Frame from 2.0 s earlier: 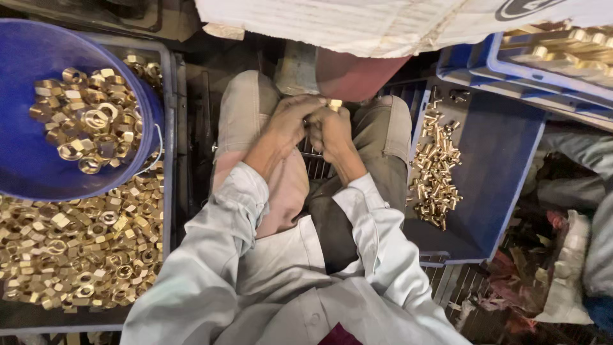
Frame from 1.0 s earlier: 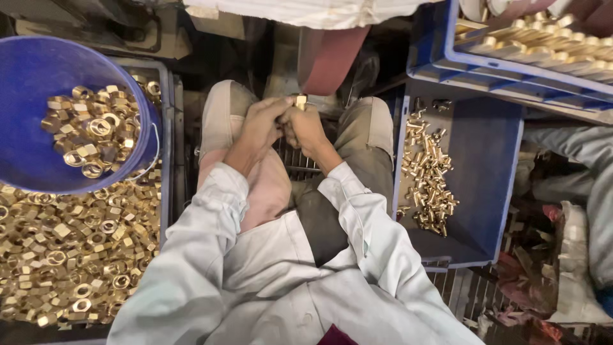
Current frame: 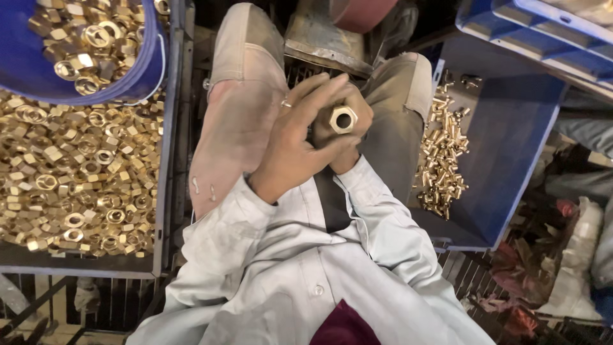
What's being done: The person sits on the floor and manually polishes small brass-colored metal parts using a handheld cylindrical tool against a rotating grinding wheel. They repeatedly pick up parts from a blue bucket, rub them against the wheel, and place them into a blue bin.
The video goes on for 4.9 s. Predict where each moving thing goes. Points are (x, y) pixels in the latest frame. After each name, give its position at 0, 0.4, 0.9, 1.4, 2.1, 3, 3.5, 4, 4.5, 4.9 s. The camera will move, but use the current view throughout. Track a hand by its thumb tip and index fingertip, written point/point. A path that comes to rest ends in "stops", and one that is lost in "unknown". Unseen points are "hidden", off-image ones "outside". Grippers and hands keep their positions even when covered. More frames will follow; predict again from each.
cylindrical brass holder tool: (348, 114) (342, 101) (357, 92) (348, 89) (354, 84) (354, 83) (348, 81) (344, 84) (346, 86) (333, 87)
brass hex nut: (343, 120) (184, 61) hidden hidden hidden hidden hidden hidden hidden hidden
handful of brass hex nuts: hidden hidden hidden hidden hidden hidden (46, 163) (48, 155) (85, 153) (259, 112)
left hand: (354, 139)/(343, 77) (222, 81)/(158, 21) (22, 112)/(6, 98) (115, 118)/(77, 110) (92, 123)/(59, 117) (57, 117)/(53, 110) (23, 144)/(23, 130) (25, 155)/(27, 151) (67, 135)/(64, 116) (255, 90)/(273, 68)
right hand: (321, 96)/(327, 97) (319, 86)/(330, 100) (330, 81)/(341, 94) (320, 81)/(330, 94) (324, 77)/(332, 90) (325, 80)/(333, 92) (321, 82)/(328, 93) (318, 86)/(325, 95) (318, 87)/(326, 98) (307, 89)/(320, 102)

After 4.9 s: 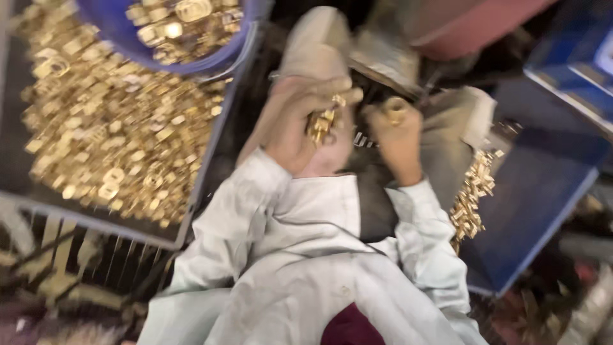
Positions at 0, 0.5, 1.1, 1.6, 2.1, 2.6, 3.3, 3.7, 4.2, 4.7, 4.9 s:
cylindrical brass holder tool: (396, 112) (394, 119) (386, 122) (414, 84) (412, 61) hidden hidden (406, 75) (409, 151) (371, 139) (375, 133)
handful of brass hex nuts: (324, 123) (360, 139) (357, 133) (372, 87) (376, 70) hidden hidden (368, 86) (334, 143) (324, 131) (321, 127)
brass hex nut: hidden hidden hidden (411, 81) (401, 66) (411, 71) (412, 72) (397, 73) (405, 162) (279, 82) (179, 54)
left hand: (327, 102)/(347, 84) (397, 101)/(407, 95) (397, 101)/(405, 100) (410, 63)/(415, 74) (403, 48)/(408, 57) (411, 48)/(415, 55) (412, 49)/(416, 57) (402, 59)/(411, 61) (372, 165)/(377, 124) (297, 103)/(275, 66) (193, 58)/(169, 44)
right hand: (369, 109)/(379, 124) (376, 115)/(378, 114) (369, 121)/(367, 124) (391, 78)/(391, 82) (389, 67)/(389, 69) (399, 63)/(402, 69) (399, 66)/(400, 71) (384, 77)/(384, 80) (385, 119)/(394, 134) (353, 126)/(361, 134) (352, 122)/(361, 134)

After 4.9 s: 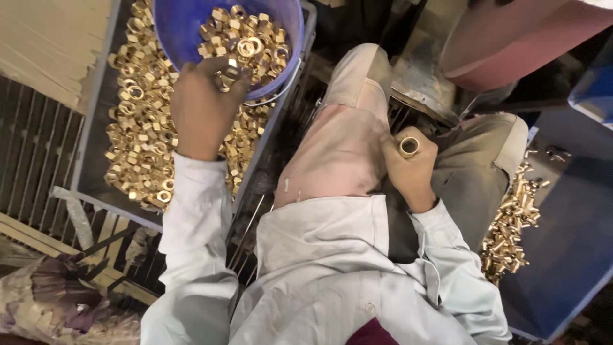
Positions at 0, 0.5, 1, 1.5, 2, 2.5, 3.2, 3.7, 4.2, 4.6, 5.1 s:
cylindrical brass holder tool: (409, 147) (418, 136) (427, 129) (435, 123) (447, 93) (445, 93) (444, 87) (446, 94) (438, 93) (426, 172) (434, 130)
handful of brass hex nuts: (359, 140) (352, 132) hidden hidden hidden hidden hidden hidden hidden (379, 186) hidden
brass hex nut: (231, 73) (214, 79) stops
brass hex nut: hidden hidden hidden (440, 113) (452, 84) (451, 84) (447, 80) (452, 84) (444, 82) (428, 181) (436, 153)
left hand: (247, 77)/(228, 65) (364, 100)/(381, 97) (418, 135)/(431, 116) (428, 106)/(439, 105) (437, 77)/(443, 84) (435, 75)/(439, 82) (435, 70)/(437, 81) (437, 75)/(438, 86) (431, 77)/(433, 85) (423, 214)/(442, 145) (428, 174)/(444, 136)
right hand: (387, 136)/(395, 148) (396, 130)/(403, 143) (393, 144)/(403, 145) (415, 111)/(413, 116) (424, 88)/(419, 89) (423, 88)/(422, 92) (422, 86)/(420, 91) (424, 88)/(421, 93) (418, 88)/(412, 92) (410, 144)/(413, 149) (408, 133)/(410, 134)

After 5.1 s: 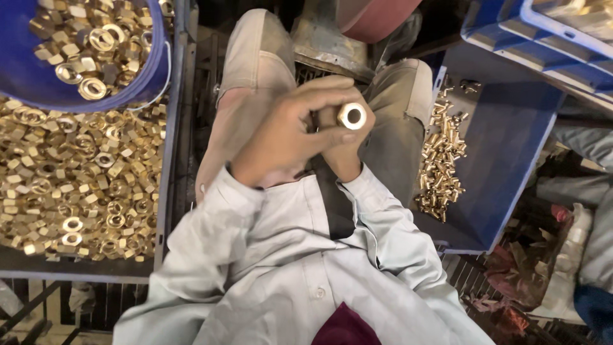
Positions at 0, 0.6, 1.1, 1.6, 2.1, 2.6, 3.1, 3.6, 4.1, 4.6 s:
cylindrical brass holder tool: (348, 92) (349, 52) (345, 72) (317, 97) (324, 86) (326, 88) (335, 85) (345, 82) (346, 58) (345, 62)
brass hex nut: (351, 116) (354, 41) (348, 64) hidden hidden hidden hidden hidden hidden hidden
brass hex nut: hidden hidden hidden hidden (273, 88) (308, 87) (325, 79) (344, 70) (347, 48) (346, 53)
left hand: (347, 140)/(351, 97) (339, 40)/(344, 46) (330, 63)/(303, 31) (129, 61)/(99, 14) (279, 82)/(285, 59) (312, 72)/(325, 59) (334, 89)/(331, 66) (325, 64)/(337, 62) (330, 46)/(340, 48) (328, 49)/(335, 53)
right hand: (323, 101)/(326, 102) (330, 44)/(324, 49) (326, 68)/(323, 61) (299, 100)/(309, 110) (307, 90)/(315, 97) (317, 96)/(324, 92) (310, 114)/(321, 109) (324, 79)/(325, 84) (324, 61)/(330, 66) (322, 61)/(327, 68)

